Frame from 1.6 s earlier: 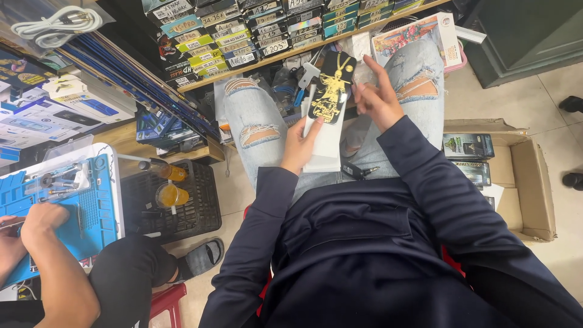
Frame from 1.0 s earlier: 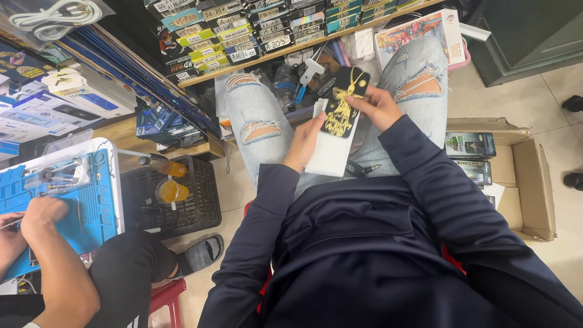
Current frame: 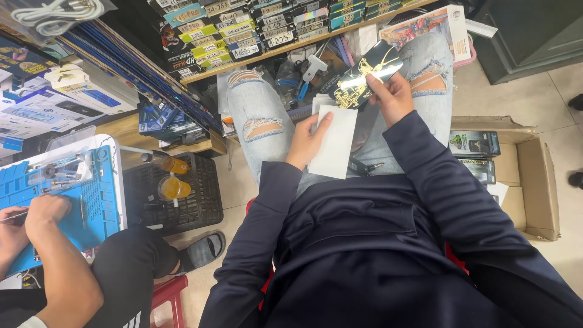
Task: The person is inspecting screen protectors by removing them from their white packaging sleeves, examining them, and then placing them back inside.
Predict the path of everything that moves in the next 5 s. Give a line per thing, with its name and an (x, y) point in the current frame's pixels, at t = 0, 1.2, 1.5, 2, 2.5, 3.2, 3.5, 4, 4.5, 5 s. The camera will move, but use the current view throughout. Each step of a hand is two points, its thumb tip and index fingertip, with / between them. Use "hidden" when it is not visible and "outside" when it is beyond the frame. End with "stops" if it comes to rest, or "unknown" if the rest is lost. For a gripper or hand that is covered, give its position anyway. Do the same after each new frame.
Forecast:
black screen protector with ornate gold print: (366, 76) (354, 85) hidden hidden hidden hidden hidden hidden hidden hidden
white packaging sleeve: (333, 141) (340, 121) (343, 116) (415, 60) (512, 161) (499, 192) (499, 200) stops
white packaging sleeve: hidden hidden hidden hidden hidden hidden hidden hidden (342, 131) (360, 113)
stack of white sleeves: (322, 103) (327, 160) (327, 159) (331, 132) (334, 131) (338, 129) (336, 128) (335, 128) (339, 143) (338, 147)
left hand: (335, 114)/(336, 115) (342, 118)/(339, 115) (339, 117)/(338, 114) (326, 110)/(340, 118) (331, 112)/(342, 117) (333, 114)/(343, 115) (335, 117)/(343, 107) (336, 114)/(335, 104) (337, 112)/(338, 101) (342, 105)/(338, 90)
right hand: (367, 76)/(369, 77) (351, 94)/(355, 73) (345, 96)/(348, 79) (414, 66)/(417, 51) (497, 170)/(505, 172) (489, 231)/(467, 229) (487, 175)/(493, 175) (379, 76)/(380, 63) (355, 96)/(356, 88) (375, 83)/(377, 76)

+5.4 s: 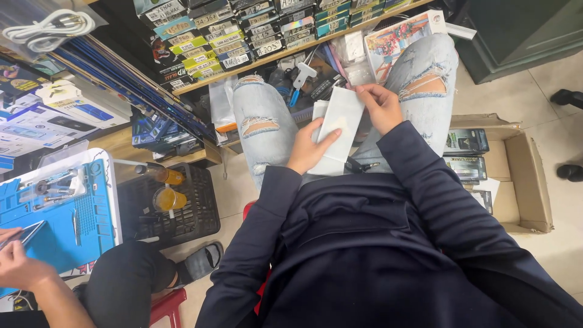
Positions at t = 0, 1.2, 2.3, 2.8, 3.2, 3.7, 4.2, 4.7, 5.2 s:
black Super X Glass screen protector: hidden (368, 83) (349, 99) (328, 89) (328, 88) (347, 97) (337, 92) (325, 88) (343, 95)
white packaging sleeve: (341, 124) (345, 113) (335, 137) (325, 134) (324, 133) (334, 138) (328, 134) (322, 132) (332, 137)
left hand: (345, 130)/(335, 120) (342, 126)/(337, 129) (338, 118)/(337, 136) (321, 112)/(329, 125) (317, 111)/(326, 122) (328, 121)/(336, 125) (324, 113)/(330, 129) (314, 113)/(324, 121) (328, 116)/(335, 126)
right hand: (357, 88)/(354, 89) (369, 78)/(367, 81) (367, 82)/(368, 71) (337, 113)/(327, 90) (336, 117)/(323, 114) (370, 79)/(369, 56) (335, 109)/(327, 87) (333, 125)/(319, 118) (364, 83)/(354, 71)

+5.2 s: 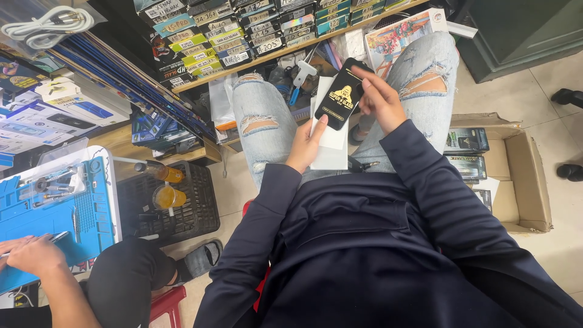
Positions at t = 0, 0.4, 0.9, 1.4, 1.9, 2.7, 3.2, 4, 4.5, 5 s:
black Super X Glass screen protector: (343, 94) (343, 94) (341, 91) (347, 98) (344, 94) (346, 95) (331, 86) (343, 93) (342, 111) (371, 74)
white packaging sleeve: (332, 136) (332, 136) (329, 135) (334, 139) (331, 136) (333, 138) (325, 132) (332, 135) (328, 150) (335, 138)
stack of white sleeves: (329, 159) (329, 160) (329, 158) (329, 162) (328, 160) (330, 161) (327, 154) (329, 160) (315, 136) (319, 108)
left hand: (328, 114)/(335, 125) (330, 113)/(333, 132) (323, 114)/(328, 132) (329, 121)/(336, 128) (326, 115)/(328, 135) (330, 114)/(334, 131) (315, 112)/(323, 125) (330, 114)/(335, 129) (326, 110)/(333, 113) (333, 121)/(334, 120)
right hand: (365, 82)/(355, 70) (347, 98)/(342, 74) (337, 119)/(323, 109) (364, 80)/(360, 58) (333, 120)/(321, 103) (367, 79)/(362, 61) (334, 124)/(325, 104) (358, 87)/(363, 70) (344, 103)/(343, 99) (381, 70)/(380, 70)

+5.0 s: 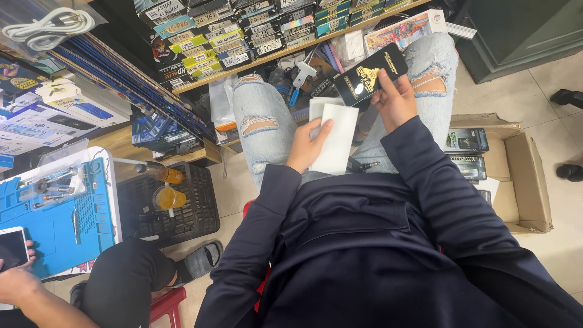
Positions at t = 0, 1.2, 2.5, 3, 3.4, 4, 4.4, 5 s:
black Super X Glass screen protector: (370, 75) (353, 93) hidden hidden hidden hidden hidden hidden
white packaging sleeve: (334, 138) (333, 139) (333, 122) (335, 122) (349, 94) (532, 94) (473, 197) (483, 194)
stack of white sleeves: (318, 108) (320, 109) (324, 162) (326, 162) (326, 147) (329, 131) stops
left hand: (332, 121)/(333, 120) (330, 121)/(339, 123) (331, 118)/(331, 117) (330, 117)/(330, 114) (323, 115)/(329, 114) (322, 115)/(334, 121) (323, 114)/(336, 119) (323, 120)/(327, 109)
right hand: (380, 70)/(379, 70) (362, 85)/(371, 61) (344, 105)/(346, 83) (343, 104)/(343, 88) (343, 106)/(346, 97) (508, 112)/(510, 107) (459, 210)/(463, 213) (458, 176)/(464, 179)

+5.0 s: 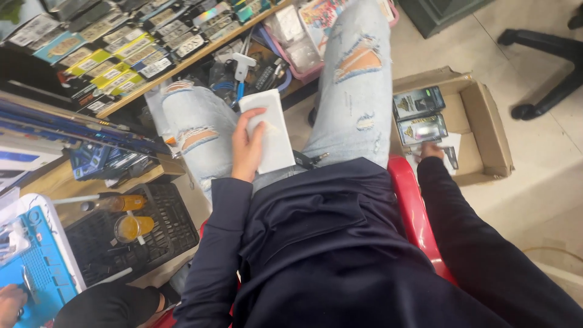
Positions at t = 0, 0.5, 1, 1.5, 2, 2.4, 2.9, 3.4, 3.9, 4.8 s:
black Super X Glass screen protector: hidden hidden hidden hidden hidden hidden hidden hidden (286, 73) (303, 51)
white packaging sleeve: hidden (267, 131) (274, 130) (274, 113) (280, 116) (278, 115) (280, 115) (280, 116) (280, 122) (273, 115)
stack of white sleeves: (268, 132) (264, 132) (248, 124) (271, 162) (270, 165) (270, 165) (271, 165) (271, 166) (262, 142) (272, 163)
left hand: (262, 123)/(264, 110) (265, 122)/(259, 111) (268, 122)/(253, 103) (277, 124)/(270, 116) (283, 129)/(273, 119) (280, 127)/(271, 117) (282, 128)/(273, 118) (283, 128)/(273, 118) (280, 125)/(279, 125) (262, 120)/(269, 118)
right hand: (423, 139)/(429, 140) (307, 52)/(308, 50) (274, 98)/(274, 88) (287, 76)/(288, 72) (287, 75)/(286, 73) (280, 81)/(281, 76) (292, 68)/(294, 78) (286, 75)/(286, 79) (291, 63)/(289, 68) (317, 44)/(327, 61)

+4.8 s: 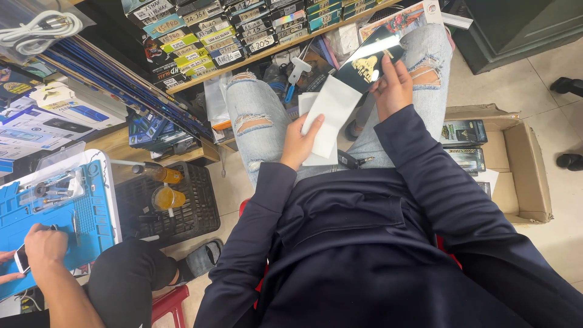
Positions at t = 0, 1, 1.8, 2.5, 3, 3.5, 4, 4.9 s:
black Super X Glass screen protector: (370, 62) (344, 88) (319, 79) (321, 78) (340, 87) (326, 80) (337, 84) (325, 79)
white packaging sleeve: (331, 115) (328, 137) (317, 129) (317, 131) (326, 139) (320, 133) (324, 136) (320, 133)
left hand: (321, 117)/(325, 117) (332, 116)/(332, 128) (314, 107)/(319, 117) (314, 108)/(319, 116) (323, 118)/(328, 118) (317, 111)/(321, 120) (325, 114)/(328, 123) (316, 112)/(320, 120)
right hand: (384, 58)/(391, 74) (356, 71)/(353, 73) (330, 105)/(319, 88) (333, 101)/(320, 101) (359, 72)/(361, 46) (328, 116)/(316, 102) (347, 77)/(335, 71) (325, 118)/(312, 107)

